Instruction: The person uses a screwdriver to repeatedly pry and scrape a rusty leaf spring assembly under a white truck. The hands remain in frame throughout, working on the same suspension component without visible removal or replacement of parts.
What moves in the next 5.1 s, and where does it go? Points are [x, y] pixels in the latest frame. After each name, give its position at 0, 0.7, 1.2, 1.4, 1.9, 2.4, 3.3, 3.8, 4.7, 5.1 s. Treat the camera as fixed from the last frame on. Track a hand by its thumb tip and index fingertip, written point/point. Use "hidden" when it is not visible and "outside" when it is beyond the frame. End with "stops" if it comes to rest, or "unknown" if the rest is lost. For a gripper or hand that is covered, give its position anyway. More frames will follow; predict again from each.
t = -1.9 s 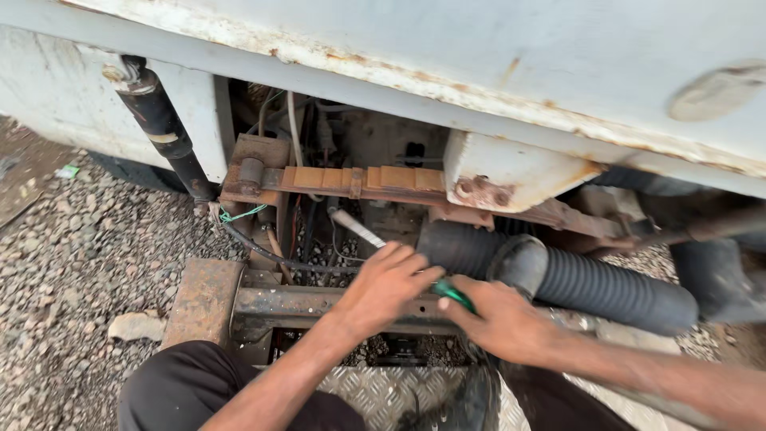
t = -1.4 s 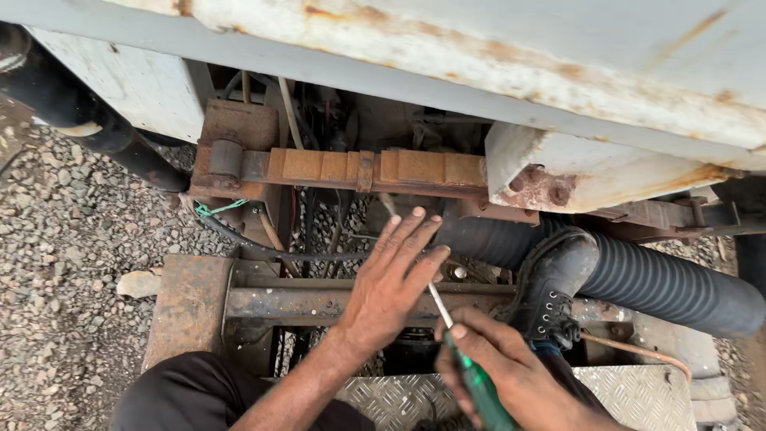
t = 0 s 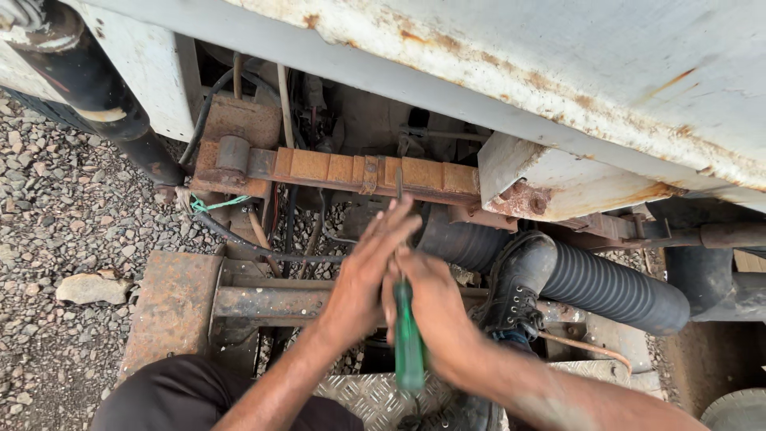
green-handled screwdriver: [403, 278] [400, 282] [393, 286] [391, 278] [383, 292] [391, 272] [384, 273] [432, 283] [439, 289] [442, 288]
left hand: [414, 271]/[417, 215] [410, 267]/[408, 227] [395, 271]/[402, 230] [392, 276]/[402, 232] [385, 271]/[401, 232] [385, 274]/[404, 225] [387, 247]/[398, 219] [431, 272]/[435, 239] [442, 288]/[443, 263] [452, 291]/[451, 261]
right hand: [405, 247]/[390, 275] [402, 256]/[388, 280] [396, 255]/[383, 284] [392, 256]/[372, 276] [386, 251]/[363, 279] [395, 244]/[373, 263] [435, 312]/[436, 255] [393, 347]/[394, 331] [392, 356]/[390, 340] [383, 354]/[394, 332]

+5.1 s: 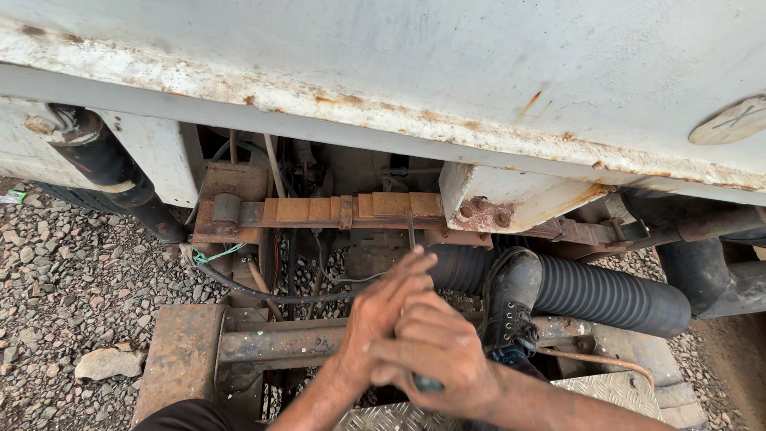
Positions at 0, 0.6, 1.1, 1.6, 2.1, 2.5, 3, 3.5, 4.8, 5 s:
green-handled screwdriver: [419, 304] [413, 285] [413, 294] [410, 281] [406, 287] [405, 294] [400, 295] [404, 305] [411, 279] [406, 295]
left hand: [432, 307]/[427, 280] [414, 294]/[420, 258] [418, 296]/[419, 263] [416, 289]/[421, 250] [416, 299]/[419, 251] [411, 284]/[415, 241] [412, 298]/[414, 264] [411, 298]/[413, 266] [407, 291]/[413, 255] [407, 287]/[405, 252]
right hand: [368, 371]/[375, 348] [365, 346]/[366, 334] [375, 348]/[370, 335] [378, 338]/[364, 329] [381, 354]/[360, 334] [377, 348]/[353, 331] [377, 352]/[344, 333] [375, 357]/[352, 337] [375, 347]/[371, 336] [369, 359]/[367, 349]

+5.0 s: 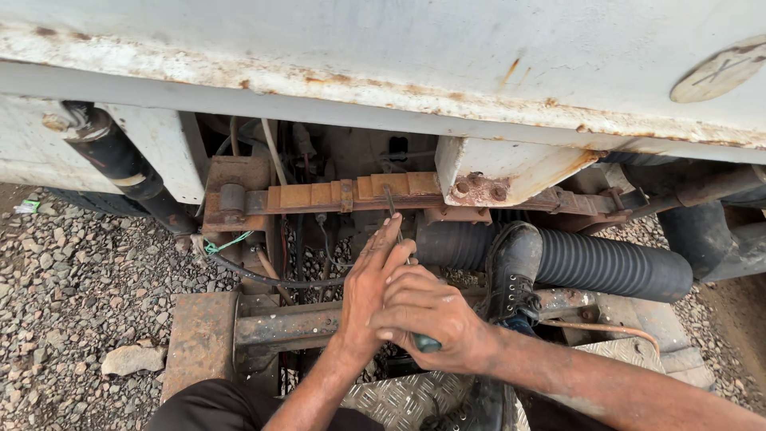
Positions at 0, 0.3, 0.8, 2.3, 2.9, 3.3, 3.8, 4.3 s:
green-handled screwdriver: [408, 271] [402, 267] [403, 251] [389, 270] [384, 258] [395, 270] [391, 264] [394, 288]
left hand: [409, 264]/[406, 230] [405, 259]/[392, 220] [402, 258]/[399, 220] [400, 270]/[392, 242] [390, 245]/[391, 232] [397, 251]/[390, 230] [402, 260]/[391, 241] [401, 282]/[395, 260]
right hand: [376, 331]/[374, 322] [380, 328]/[379, 317] [380, 307]/[374, 301] [363, 335]/[355, 316] [367, 305]/[350, 307] [366, 321]/[362, 322] [362, 327]/[354, 323] [376, 350]/[363, 344]

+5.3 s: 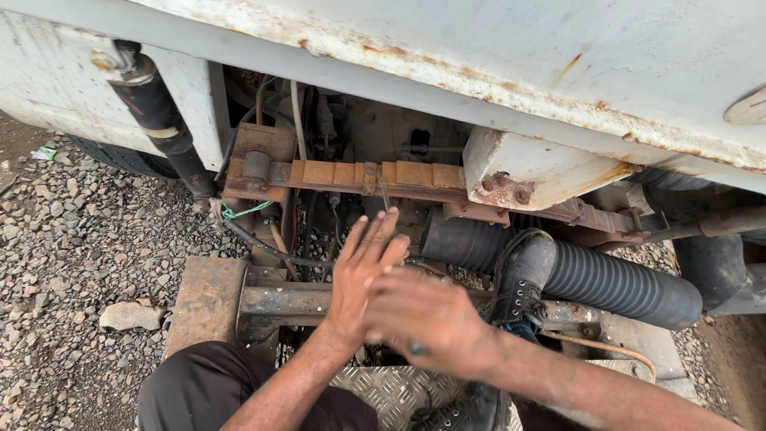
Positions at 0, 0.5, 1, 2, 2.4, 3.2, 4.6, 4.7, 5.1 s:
green-handled screwdriver: [400, 271] [400, 268] [395, 270] [390, 263] [399, 268] [396, 261] [415, 233] [414, 241] [402, 246]
left hand: [408, 261]/[403, 243] [405, 259]/[401, 245] [397, 251]/[392, 239] [397, 252]/[395, 233] [401, 246]/[401, 225] [395, 238]/[401, 214] [398, 247]/[393, 203] [394, 251]/[391, 206] [396, 252]/[394, 212]
right hand: [377, 335]/[367, 324] [377, 338]/[371, 311] [372, 324]/[365, 308] [395, 331]/[354, 306] [381, 309]/[372, 284] [395, 326]/[370, 281] [415, 259]/[396, 243] [412, 270]/[390, 253] [401, 278]/[386, 263]

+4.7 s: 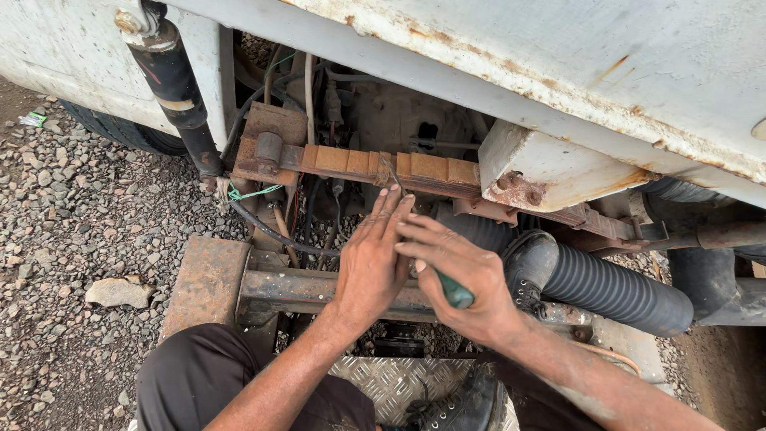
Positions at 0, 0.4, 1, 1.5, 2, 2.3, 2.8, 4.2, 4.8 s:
green-handled screwdriver: [425, 235] [412, 239] [375, 231] [368, 234] [363, 239] [358, 234] [366, 227] [376, 243] [401, 268]
left hand: [402, 243]/[403, 198] [403, 244]/[405, 204] [386, 226]/[383, 200] [384, 231]/[381, 215] [379, 228]/[380, 218] [377, 234]/[375, 216] [383, 229]/[377, 208] [398, 250]/[388, 226] [411, 252]/[407, 233]
right hand: [422, 263]/[402, 245] [411, 271]/[396, 255] [357, 303]/[351, 247] [346, 317]/[349, 250] [341, 325]/[338, 259] [333, 320]/[335, 246] [347, 305]/[344, 248] [351, 327]/[355, 261] [348, 347]/[387, 336]

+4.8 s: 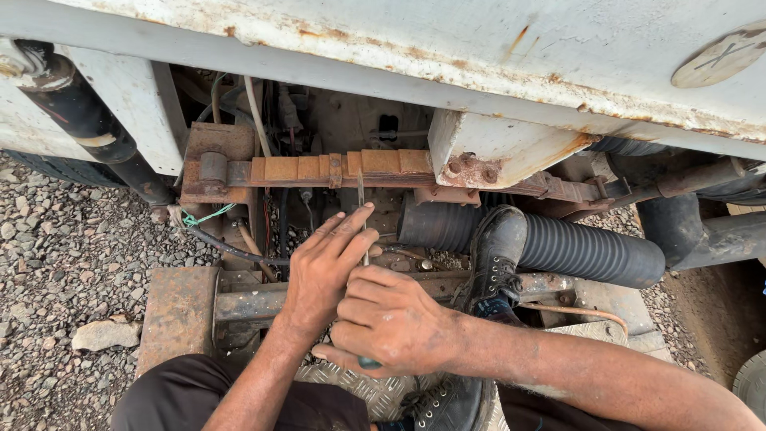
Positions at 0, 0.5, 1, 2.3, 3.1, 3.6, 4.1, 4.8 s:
green-handled screwdriver: [365, 268] [369, 263] [369, 264] [368, 244] [363, 264] [365, 269] [362, 260] [360, 242]
left hand: [375, 250]/[368, 232] [373, 253]/[371, 224] [370, 255]/[372, 227] [358, 242]/[357, 200] [368, 244]/[371, 206] [371, 243]/[370, 219] [364, 236]/[363, 215] [348, 226]/[347, 214]
right hand: [320, 357]/[358, 339] [342, 339]/[359, 330] [354, 342]/[360, 331] [321, 327]/[348, 317] [322, 350]/[342, 328] [326, 365]/[348, 336] [329, 357]/[343, 325] [381, 288]/[367, 263]

